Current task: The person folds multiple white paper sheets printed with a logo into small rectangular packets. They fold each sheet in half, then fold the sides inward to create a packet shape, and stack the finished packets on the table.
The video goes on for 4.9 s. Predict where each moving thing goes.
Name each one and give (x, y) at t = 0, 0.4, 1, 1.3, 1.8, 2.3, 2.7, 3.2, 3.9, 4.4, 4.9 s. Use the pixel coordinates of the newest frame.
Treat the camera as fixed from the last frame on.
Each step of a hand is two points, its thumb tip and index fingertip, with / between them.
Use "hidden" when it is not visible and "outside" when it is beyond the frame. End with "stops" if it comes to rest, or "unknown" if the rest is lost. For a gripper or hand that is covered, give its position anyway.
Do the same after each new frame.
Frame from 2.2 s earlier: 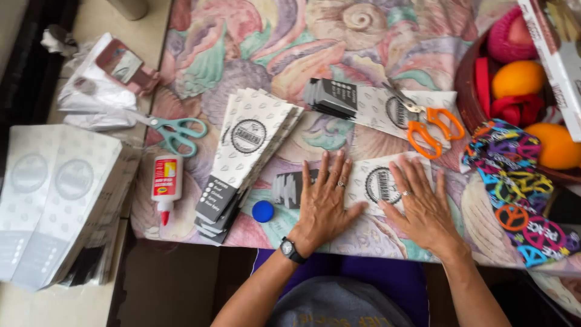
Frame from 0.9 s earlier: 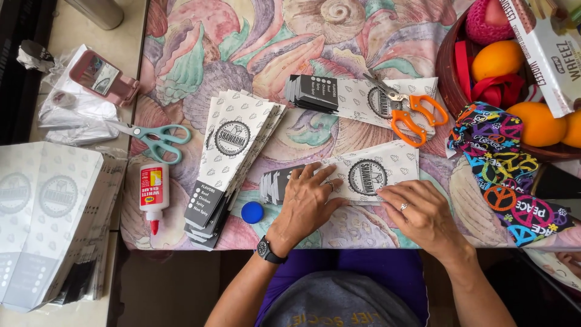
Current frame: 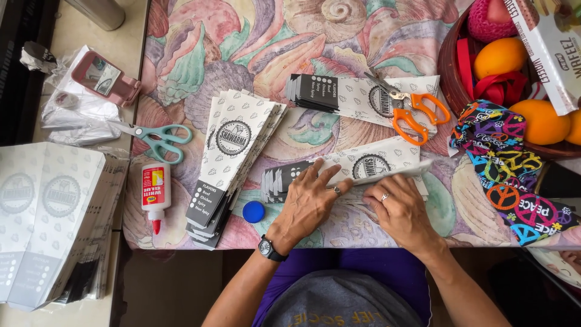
folded white logo paper sheet: (354, 170) (357, 167) (357, 171) (355, 175) (351, 176) (349, 177) (351, 177) (351, 175) (351, 173) (349, 177) (350, 182)
left hand: (337, 188)/(349, 181) (342, 189)/(338, 170) (330, 192)/(331, 172) (331, 192)/(334, 175) (305, 201)/(328, 148) (315, 208)/(324, 157) (324, 207)/(322, 166) (326, 200)/(320, 165) (328, 204)/(318, 161) (311, 216)/(328, 151) (302, 206)/(324, 156)
right hand: (364, 197)/(367, 196) (365, 192)/(368, 188) (415, 220)/(418, 196) (431, 208)/(431, 194) (384, 209)/(345, 145) (378, 207)/(351, 151) (377, 206)/(372, 203) (339, 226)/(337, 204) (406, 214)/(406, 195) (384, 207)/(348, 152) (385, 206)/(352, 154)

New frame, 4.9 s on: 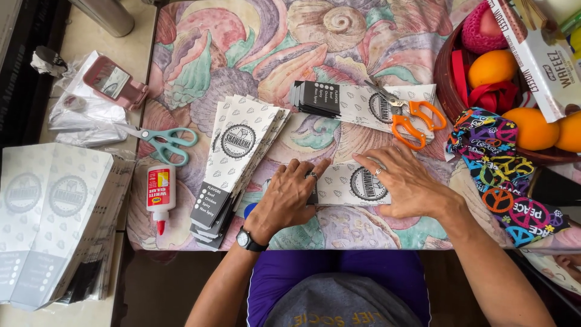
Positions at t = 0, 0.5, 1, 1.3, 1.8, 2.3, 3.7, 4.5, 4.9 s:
folded white logo paper sheet: (230, 160) (230, 160) (230, 160) (228, 160) (276, 132) (359, 189) (348, 181) (348, 181) hidden
folded white logo paper sheet: hidden hidden hidden hidden hidden hidden (395, 249) (369, 219) (364, 206)
left hand: (305, 207)/(327, 159) (328, 195)/(328, 162) (284, 173)/(272, 145) (241, 175)/(221, 159) (239, 178)/(234, 173) (319, 196)/(309, 195) (355, 210)/(351, 205) (346, 217)/(332, 213) (339, 198)/(325, 197)
right hand: (386, 207)/(354, 157) (341, 198)/(336, 164) (371, 206)/(376, 163) (376, 206)/(391, 166) (390, 187)/(398, 157) (415, 194)/(461, 153) (462, 219)/(474, 203) (426, 215)/(448, 193) (441, 229)/(445, 215)

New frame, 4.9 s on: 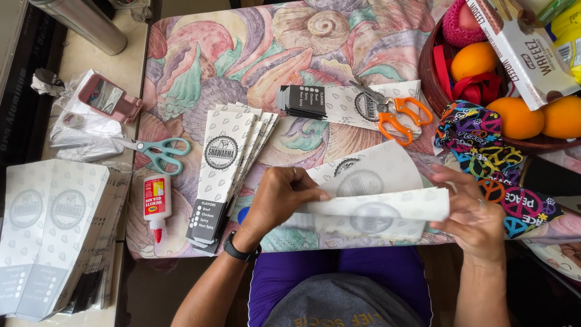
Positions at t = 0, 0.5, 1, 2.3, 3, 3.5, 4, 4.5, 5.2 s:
folded white logo paper sheet: (354, 204) (330, 182) (328, 184) (328, 165) (338, 168) (345, 179) (347, 184) (347, 184) hidden
folded white logo paper sheet: hidden hidden hidden (389, 250) (375, 237) (377, 235) (375, 231) (371, 238) (345, 178)
folded white logo paper sheet: hidden (421, 252) (477, 180) (466, 166) stops
left hand: (328, 197)/(315, 197) (306, 158)/(305, 158) (302, 161)/(299, 162) (301, 146)/(297, 145) (337, 186)/(328, 167) (343, 219)/(339, 150) (355, 227)/(348, 225) (364, 231)/(355, 228) (324, 152)/(319, 162)
right hand: (431, 224)/(434, 209) (515, 233)/(525, 225) (563, 186)/(574, 182) (484, 294)/(472, 264) (433, 216)/(432, 210) (428, 216)/(426, 208) (422, 205)/(420, 198) (377, 233)/(385, 222) (432, 317)/(428, 304)

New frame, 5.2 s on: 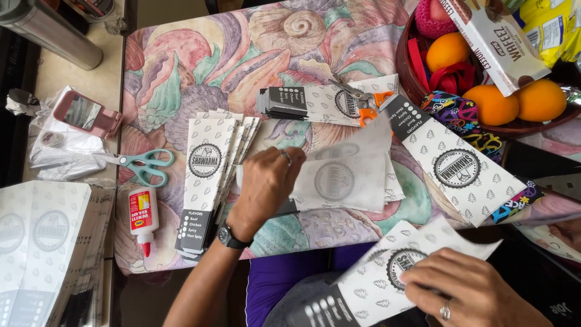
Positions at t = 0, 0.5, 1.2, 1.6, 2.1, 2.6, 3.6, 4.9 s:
folded white logo paper sheet: (386, 277) (370, 255) (348, 238) (345, 210) (327, 195) (319, 200) hidden hidden
folded white logo paper sheet: hidden hidden hidden hidden (391, 260) (325, 174) (330, 179) (334, 182)
left hand: (302, 153)/(297, 163) (335, 215)/(314, 186) (334, 228)/(322, 227) (314, 193)/(311, 190) (311, 198)/(303, 192) (249, 151)/(242, 140) (302, 214)/(309, 155) (309, 218)/(310, 164)
right hand: (412, 309)/(411, 296) (402, 249)/(396, 252) (363, 231)/(367, 223) (393, 256)/(400, 257) (426, 246)/(417, 235) (333, 202)/(334, 192) (365, 214)/(319, 153) (362, 210)/(325, 157)

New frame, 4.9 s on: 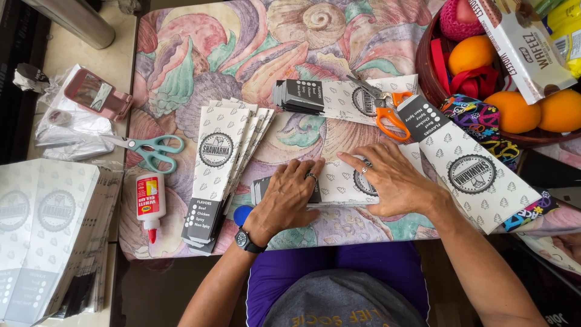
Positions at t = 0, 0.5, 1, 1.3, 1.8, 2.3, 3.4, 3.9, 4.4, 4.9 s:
folded white logo paper sheet: (460, 162) (460, 162) (460, 162) (460, 162) (486, 168) (435, 186) (359, 203) (353, 188) (341, 184) (337, 181)
folded white logo paper sheet: hidden hidden hidden hidden hidden hidden hidden hidden (409, 249) (357, 225)
left hand: (319, 215)/(323, 160) (324, 188)/(321, 159) (331, 192)/(319, 158) (334, 197)/(319, 158) (333, 199)/(320, 179) (370, 214)/(390, 200) (340, 189)/(332, 191) (327, 176)/(323, 176) (312, 170)/(313, 175) (310, 188)/(309, 188)
right hand: (372, 210)/(338, 154) (334, 197)/(333, 162) (351, 200)/(357, 160) (414, 195)/(426, 163) (502, 175)/(523, 150) (462, 178)/(456, 161) (400, 176)/(394, 158) (367, 183)/(381, 177) (450, 264)/(442, 258) (401, 206)/(394, 223)

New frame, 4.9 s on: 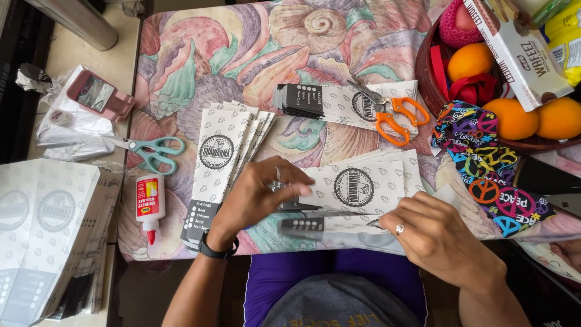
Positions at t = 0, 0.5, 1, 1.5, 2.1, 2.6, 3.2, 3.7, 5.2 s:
folded white logo paper sheet: (354, 229) (353, 228) (351, 224) (339, 189) (333, 202) hidden hidden hidden hidden
folded white logo paper sheet: hidden hidden hidden (408, 257) (350, 176) (340, 191) (341, 186) (337, 187) (333, 186)
left hand: (309, 191)/(307, 191) (337, 220)/(330, 221) (337, 219)/(331, 216) (302, 167)/(298, 166) (255, 177)/(260, 169) (313, 229)/(315, 158) (317, 223)/(321, 161) (312, 216)/(320, 161) (235, 184)/(204, 173)
right hand: (398, 211)/(391, 228) (372, 217)/(378, 209) (371, 219)/(374, 195) (461, 277)/(450, 270) (381, 175)/(373, 177) (370, 225)/(332, 150) (368, 220)/(336, 155) (393, 183)/(419, 163) (391, 194)/(394, 167)

